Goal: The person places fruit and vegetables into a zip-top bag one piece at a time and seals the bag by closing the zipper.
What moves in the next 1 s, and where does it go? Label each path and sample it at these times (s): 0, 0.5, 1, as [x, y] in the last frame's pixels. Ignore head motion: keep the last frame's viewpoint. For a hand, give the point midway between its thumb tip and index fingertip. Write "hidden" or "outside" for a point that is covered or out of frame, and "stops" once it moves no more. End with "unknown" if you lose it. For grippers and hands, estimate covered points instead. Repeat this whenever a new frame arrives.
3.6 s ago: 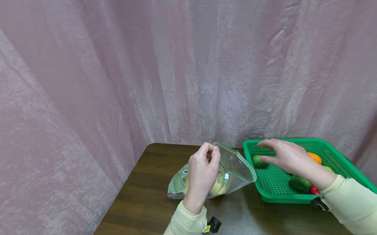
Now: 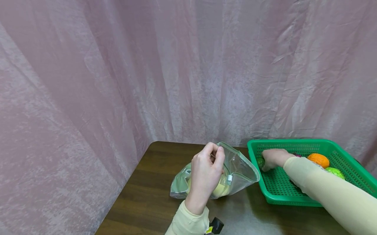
right hand: [262, 166] [265, 166] [265, 157]

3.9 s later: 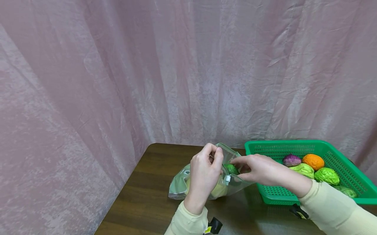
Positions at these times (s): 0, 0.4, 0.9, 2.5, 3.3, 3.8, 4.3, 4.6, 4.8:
small dark green vegetable: [231, 170] [230, 185] stops
stubby green cucumber: [303, 185] [303, 185] [303, 185] hidden hidden hidden [298, 180] [291, 174] [287, 171]
right hand: [230, 172] [232, 172] [250, 161] unknown

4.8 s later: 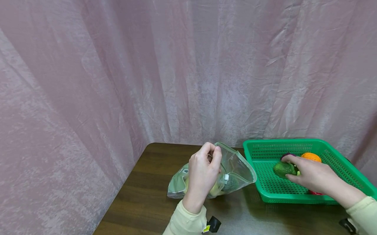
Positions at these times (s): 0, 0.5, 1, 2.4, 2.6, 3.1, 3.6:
stubby green cucumber: [285, 170] [274, 165] [263, 159] [229, 167] [229, 174] [231, 177] [231, 177]
right hand: [281, 170] [270, 165] [261, 159] [229, 166] [229, 167] [243, 165] [268, 165]

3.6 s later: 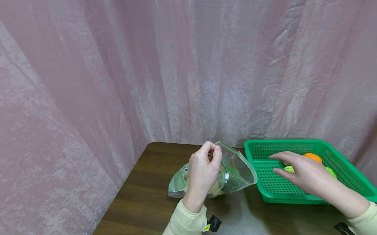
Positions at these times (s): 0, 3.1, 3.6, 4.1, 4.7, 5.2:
red round fruit: hidden hidden hidden [309, 184] [284, 163] [261, 157]

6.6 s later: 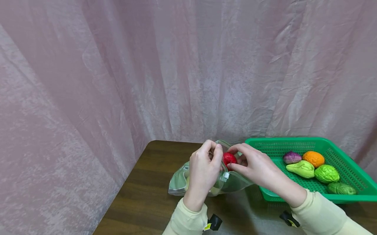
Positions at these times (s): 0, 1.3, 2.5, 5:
red round fruit: [229, 161] [219, 176] stops
right hand: [225, 160] [223, 162] [281, 159] unknown

